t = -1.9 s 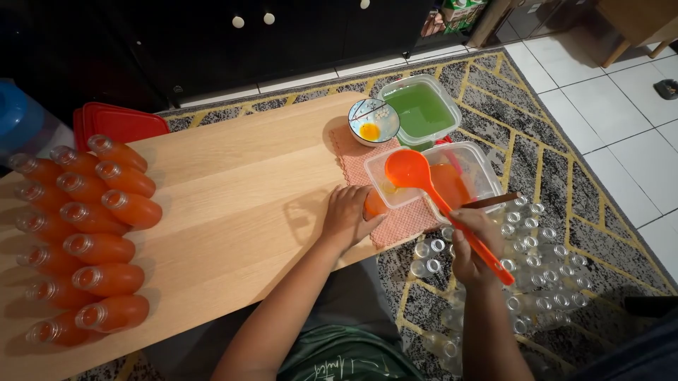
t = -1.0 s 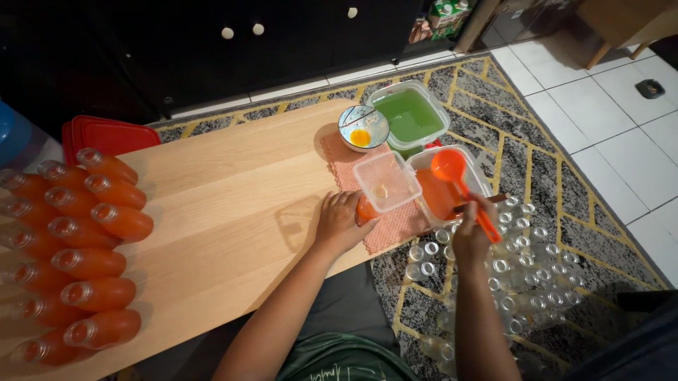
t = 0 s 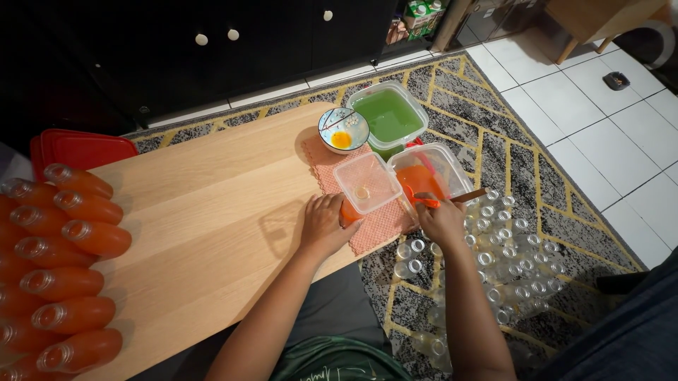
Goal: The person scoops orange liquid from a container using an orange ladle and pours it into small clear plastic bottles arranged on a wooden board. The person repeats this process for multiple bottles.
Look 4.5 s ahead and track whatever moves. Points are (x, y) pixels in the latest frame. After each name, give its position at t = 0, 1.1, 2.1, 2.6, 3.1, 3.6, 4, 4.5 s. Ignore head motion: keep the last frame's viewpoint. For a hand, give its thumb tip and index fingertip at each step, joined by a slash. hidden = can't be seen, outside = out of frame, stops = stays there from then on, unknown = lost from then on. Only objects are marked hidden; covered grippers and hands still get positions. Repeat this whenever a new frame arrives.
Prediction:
orange plastic ladle: (422, 198) (425, 189) (458, 175) (425, 191) (408, 199) stops
right hand: (418, 204)/(416, 198) (437, 203)/(431, 194) (491, 185)/(474, 179) (456, 204)/(441, 192) (436, 213)/(424, 203) (433, 219)/(422, 207) (431, 222)/(422, 207) (430, 232)/(421, 218)

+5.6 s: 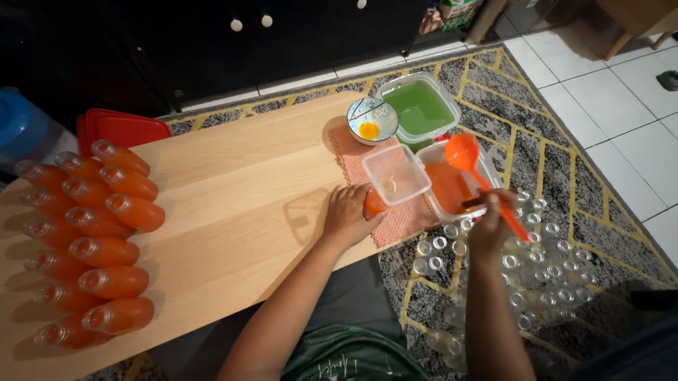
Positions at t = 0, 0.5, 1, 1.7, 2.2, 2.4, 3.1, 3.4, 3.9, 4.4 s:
orange plastic ladle: (480, 179) (451, 186) (448, 188) (461, 187) (484, 178) (466, 183) (425, 191) stops
right hand: (494, 196)/(486, 196) (450, 197)/(454, 192) (449, 198)/(451, 192) (474, 197)/(465, 194) (514, 193)/(498, 188) (495, 202)/(476, 194) (446, 219)/(437, 207) (445, 224)/(438, 211) stops

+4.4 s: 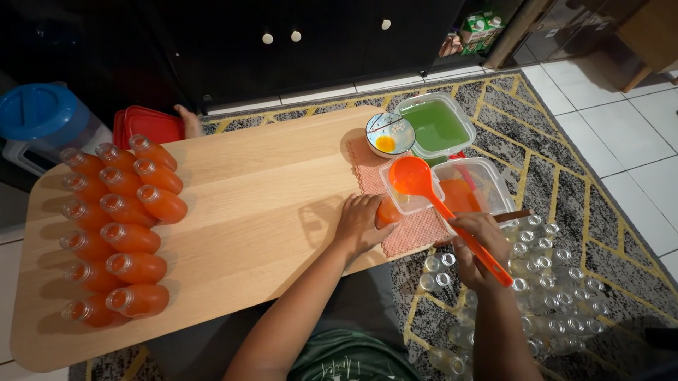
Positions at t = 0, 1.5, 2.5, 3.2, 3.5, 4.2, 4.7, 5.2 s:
orange plastic ladle: (438, 203) (433, 206) (492, 202) (461, 206) (465, 205) (481, 202) (505, 198) (468, 199)
right hand: (455, 239)/(448, 227) (454, 242)/(447, 229) (505, 220)/(501, 212) (460, 210)/(465, 213) (469, 212)/(466, 206) (496, 213)/(488, 205) (537, 215)/(525, 209) (497, 224)/(482, 215)

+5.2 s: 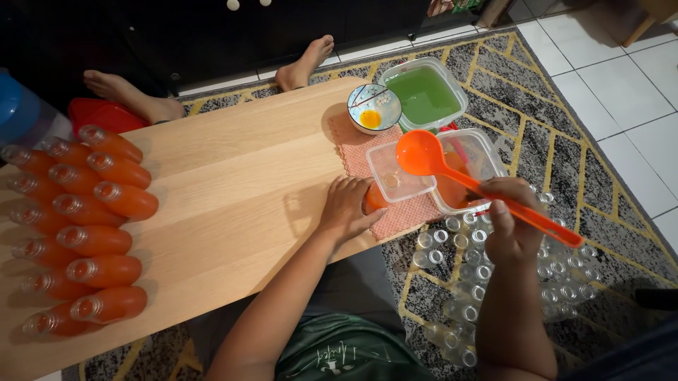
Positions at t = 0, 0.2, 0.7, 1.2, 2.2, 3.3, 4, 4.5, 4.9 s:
orange plastic ladle: (459, 177) (445, 182) (437, 185) (438, 186) (465, 179) (477, 176) (472, 182) (438, 189) (438, 188)
right hand: (490, 203)/(474, 193) (476, 209)/(464, 196) (461, 215)/(452, 202) (467, 226)/(456, 211) (467, 192)/(464, 181) (493, 186)/(485, 178) (511, 209)/(498, 202) (466, 220)/(457, 205) (465, 225)/(456, 210)

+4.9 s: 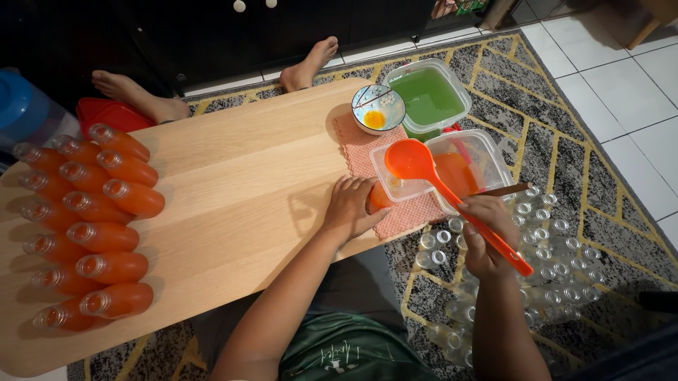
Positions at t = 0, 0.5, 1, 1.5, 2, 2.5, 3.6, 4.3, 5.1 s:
orange plastic ladle: (441, 187) (446, 186) (485, 172) (456, 183) (460, 183) (486, 172) (455, 184) (450, 189) (478, 179)
right hand: (467, 224)/(458, 209) (474, 230)/(464, 215) (499, 191)/(495, 183) (461, 196)/(460, 187) (466, 193)/(463, 185) (507, 184)/(499, 177) (480, 221)/(472, 206) (479, 227)/(469, 214) (499, 219)/(492, 206)

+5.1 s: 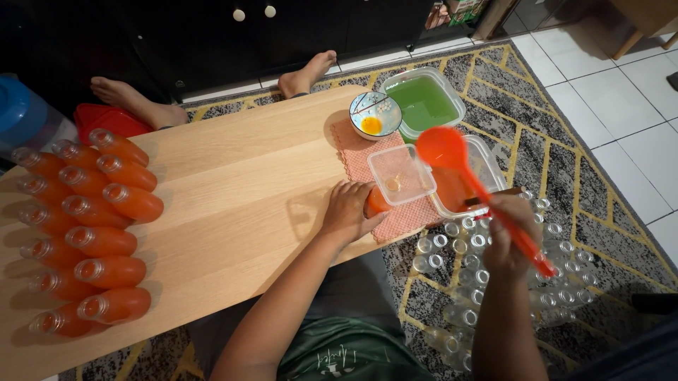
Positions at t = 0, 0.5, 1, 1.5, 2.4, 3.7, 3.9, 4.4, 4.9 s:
orange plastic ladle: (474, 182) (456, 185) (453, 189) (453, 187) (492, 172) (439, 191) (439, 192) (473, 182) (468, 183)
right hand: (494, 220)/(487, 208) (458, 193)/(457, 187) (455, 195)/(455, 188) (458, 194)/(457, 189) (524, 187)/(509, 179) (467, 223)/(457, 208) (466, 226)/(457, 211) (501, 228)/(492, 212) (474, 198)/(472, 186)

